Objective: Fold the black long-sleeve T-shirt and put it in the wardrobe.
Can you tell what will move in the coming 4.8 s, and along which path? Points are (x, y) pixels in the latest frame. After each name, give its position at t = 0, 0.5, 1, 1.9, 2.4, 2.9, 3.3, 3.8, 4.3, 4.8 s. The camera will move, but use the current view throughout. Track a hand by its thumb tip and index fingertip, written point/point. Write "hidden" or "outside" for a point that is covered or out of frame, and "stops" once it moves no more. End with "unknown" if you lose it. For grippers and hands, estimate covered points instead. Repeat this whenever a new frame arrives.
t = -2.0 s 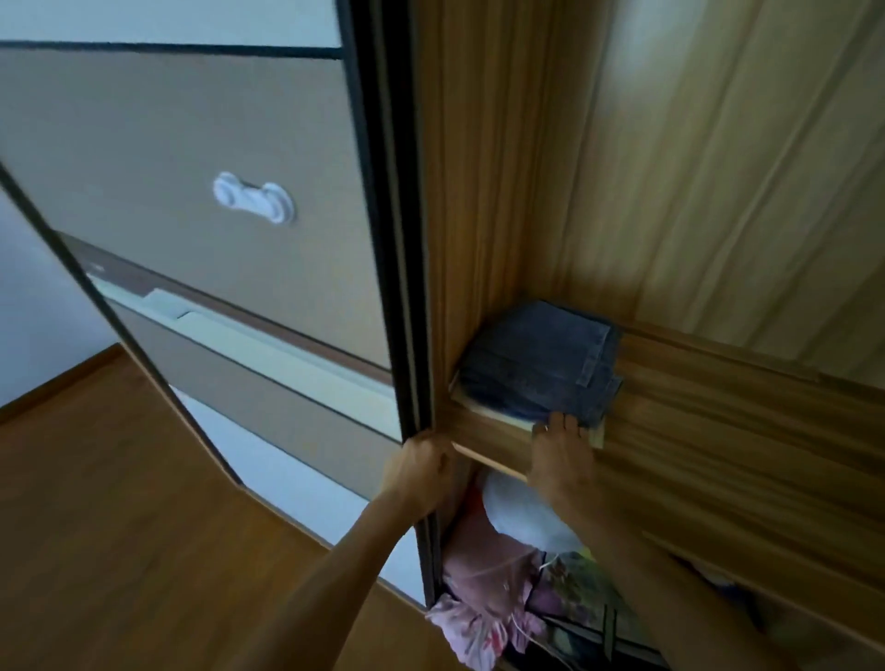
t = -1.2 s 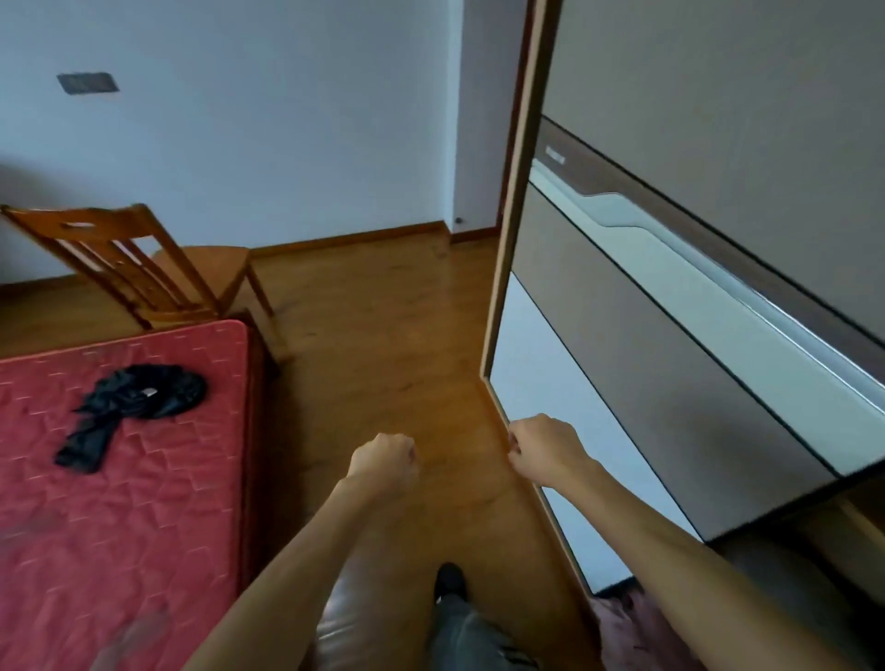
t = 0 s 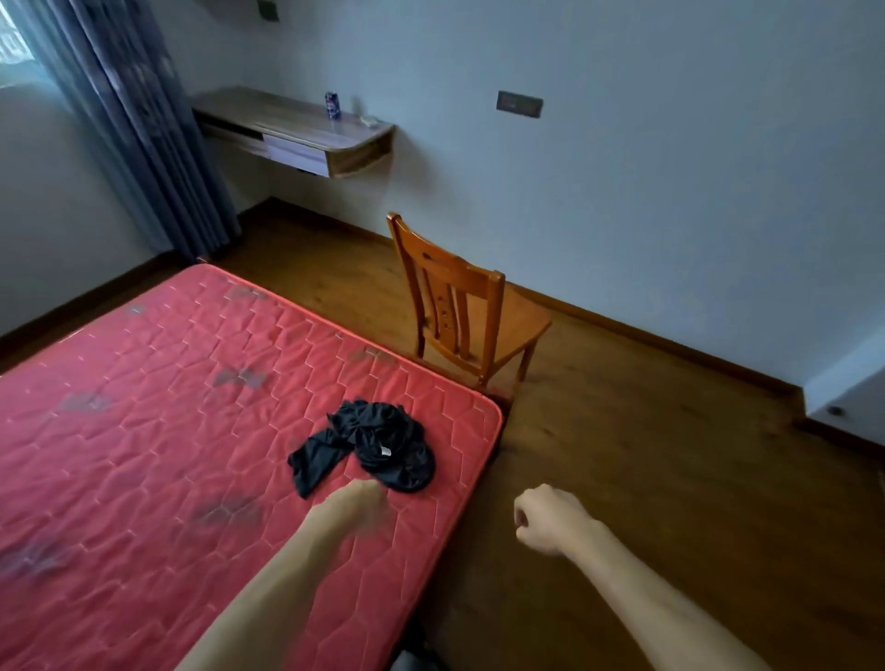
black long-sleeve T-shirt: (368, 436) (368, 436) (368, 436) (366, 423) (347, 361) (317, 374) (256, 368) (244, 338) (205, 377) (173, 389)
left hand: (386, 513)/(382, 515) (392, 414)/(389, 421) (364, 409)/(367, 417) (374, 427)/(378, 421) (354, 328)/(351, 331) (280, 302)/(294, 276) (151, 315)/(165, 262) (68, 349)/(103, 336) (135, 254)/(162, 269) (18, 256)/(29, 259)
right hand: (525, 529)/(519, 522) (446, 400)/(445, 404) (398, 385)/(399, 390) (398, 421)/(396, 426) (363, 355)/(354, 355) (325, 308)/(289, 291) (248, 244)/(227, 235) (248, 160)/(245, 158) (269, 342)/(219, 335) (219, 236)/(212, 249)

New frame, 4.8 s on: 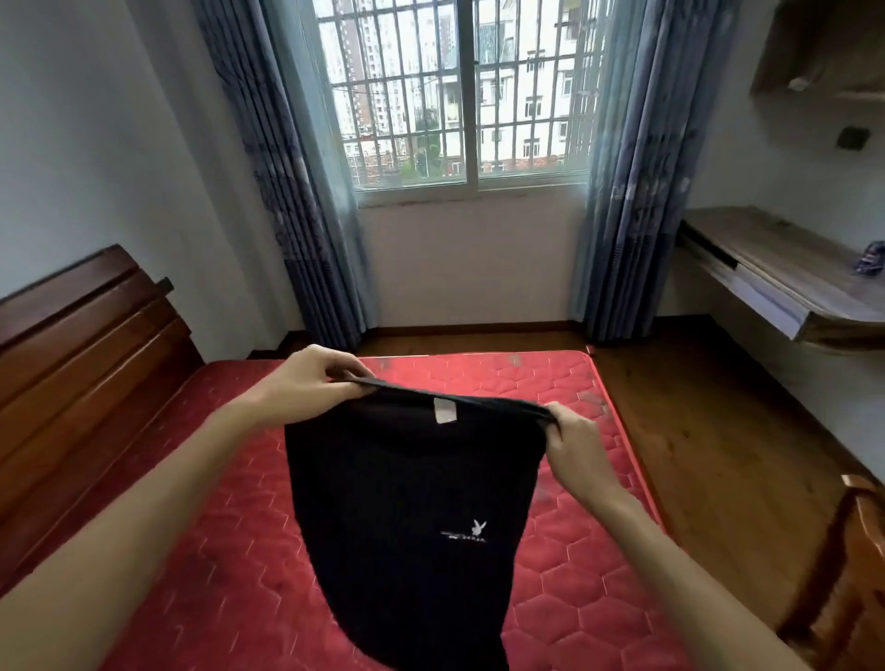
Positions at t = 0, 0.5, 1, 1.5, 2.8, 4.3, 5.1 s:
black long-sleeve T-shirt: (412, 519) (491, 469) (463, 523) (385, 659) (436, 646) outside outside
left hand: (374, 385)/(377, 391) (348, 401)/(369, 391) (320, 480)/(318, 482) (306, 586)/(304, 602) outside outside outside
right hand: (548, 420)/(532, 428) (625, 370)/(603, 360) (591, 501)/(609, 515) (523, 605)/(543, 634) outside outside outside

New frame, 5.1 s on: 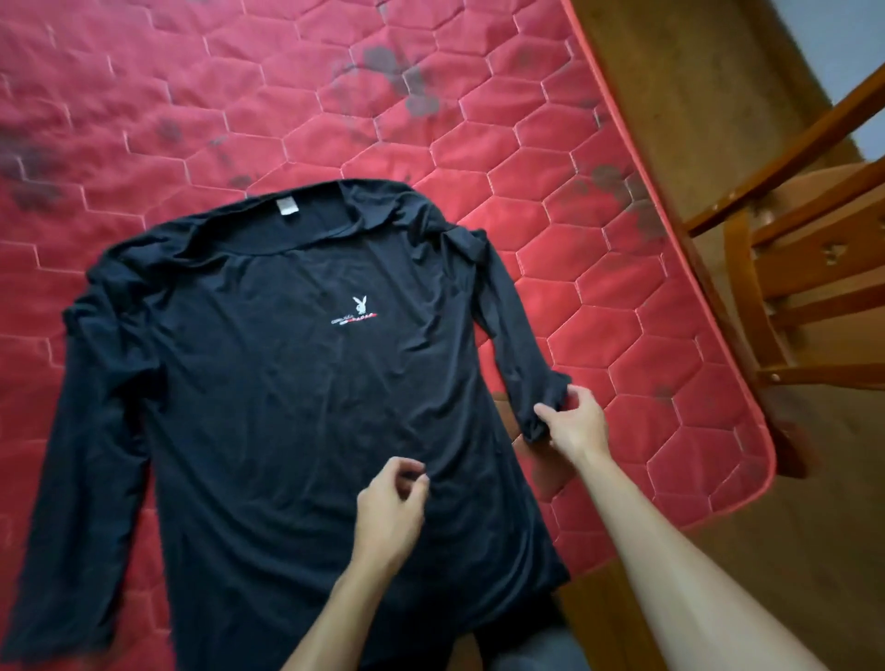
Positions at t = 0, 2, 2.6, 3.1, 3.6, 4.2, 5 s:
black long-sleeve T-shirt: (318, 429) (307, 371) (263, 374) (181, 401) (174, 373) (331, 383) (328, 391)
left hand: (422, 479)/(425, 475) (410, 230)/(425, 236) (83, 472)/(26, 473) (12, 458)/(19, 495) (61, 360)/(100, 330) (188, 379)/(208, 385) (266, 652)/(255, 649)
right hand: (529, 403)/(553, 394) (460, 257)/(456, 253) (232, 424)/(228, 419) (14, 579)/outside outside (459, 246)/(463, 252) (473, 590)/(479, 563)

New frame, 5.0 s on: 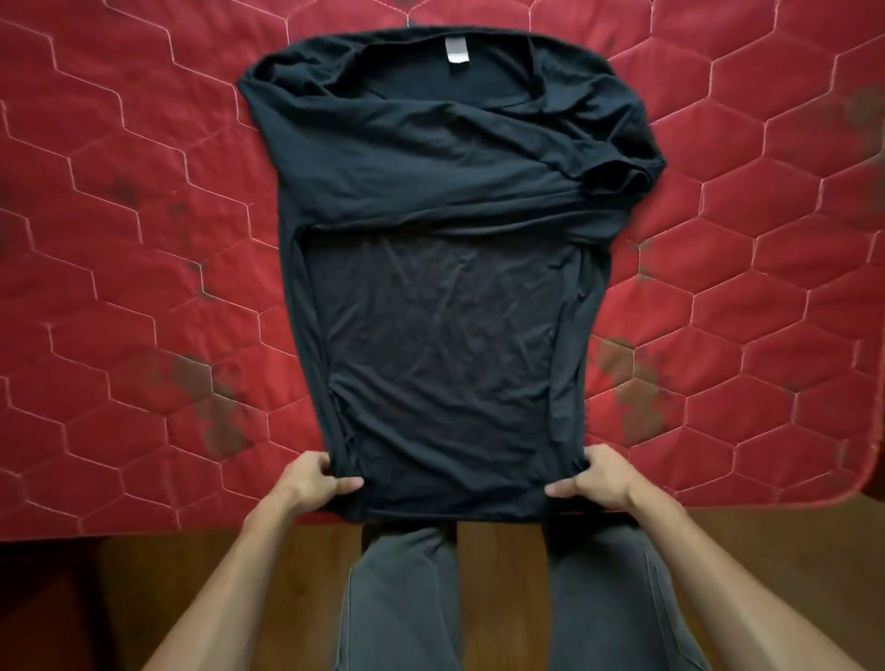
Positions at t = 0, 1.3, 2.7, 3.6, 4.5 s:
black long-sleeve T-shirt: (449, 284) (447, 154) (304, 202) (344, 213) (353, 181)
left hand: (363, 488)/(350, 480) (301, 244)/(281, 254) (258, 283)/(270, 285) (321, 136)/(254, 176) (306, 174)/(310, 152)
right hand: (547, 500)/(553, 478) (602, 253)/(622, 255) (301, 286)/(306, 255) (415, 289)/(422, 286) (440, 283)/(440, 262)

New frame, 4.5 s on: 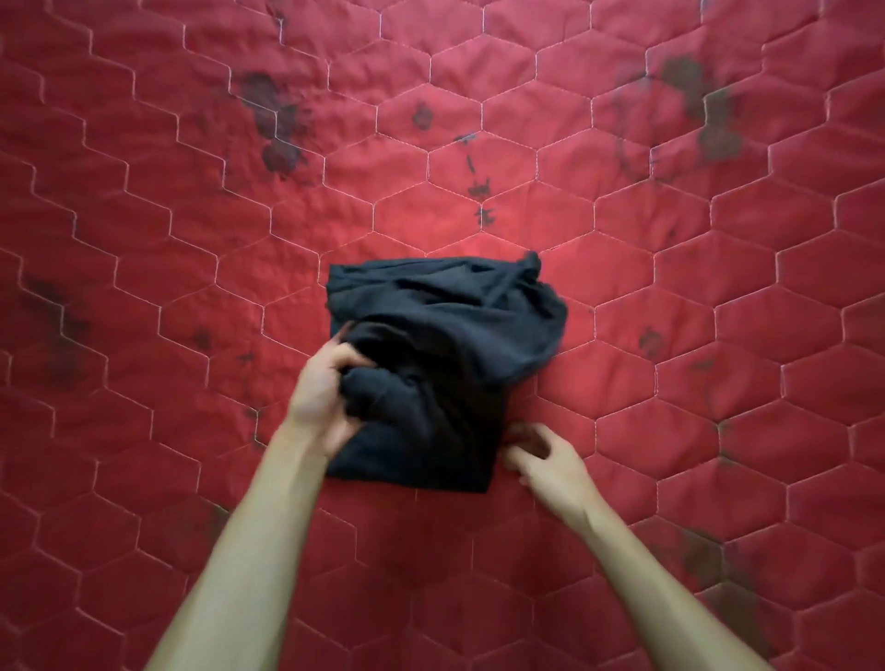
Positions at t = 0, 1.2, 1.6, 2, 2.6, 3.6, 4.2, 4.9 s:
black long-sleeve T-shirt: (431, 371) (427, 408) (419, 406) (425, 417) (409, 349) (414, 361) outside hidden
left hand: (387, 364)/(389, 332) (408, 414)/(406, 396) (327, 361)/(309, 370) (390, 505)/(387, 529) (360, 346)/(316, 312) (379, 375)/(359, 394) unknown
right hand: (502, 455)/(503, 431) (464, 362)/(453, 346) (463, 358)/(497, 320) (506, 494)/(507, 520) (457, 348)/(469, 297) (466, 384)/(487, 332) outside/(224, 428) unknown

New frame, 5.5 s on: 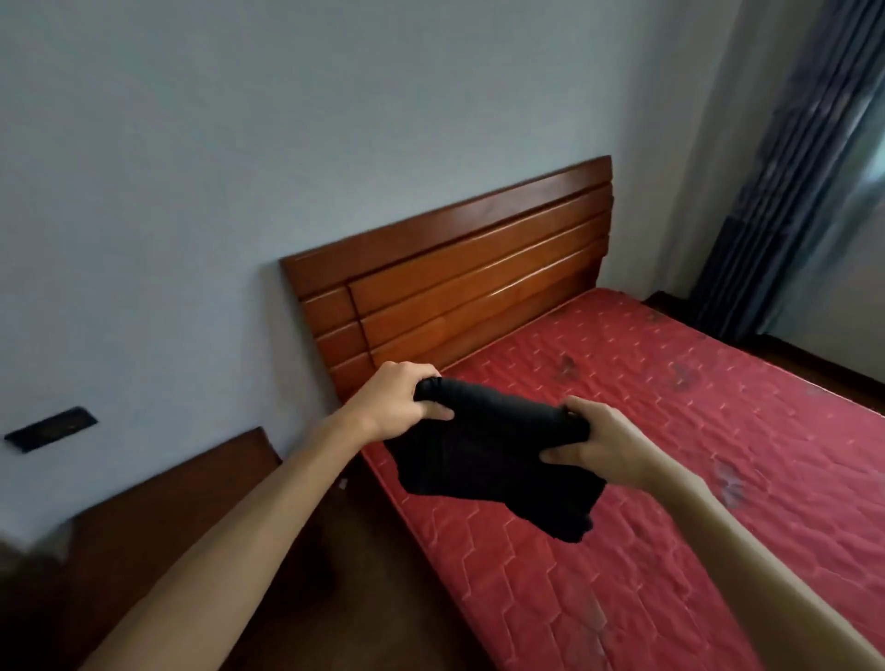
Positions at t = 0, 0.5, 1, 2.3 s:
black long-sleeve T-shirt: (495, 450) (227, 429) (32, 419) outside
left hand: (452, 418)/(445, 400) (227, 420)/(215, 411) outside outside
right hand: (546, 462)/(556, 435) (227, 396)/(224, 381) (12, 361)/outside unknown

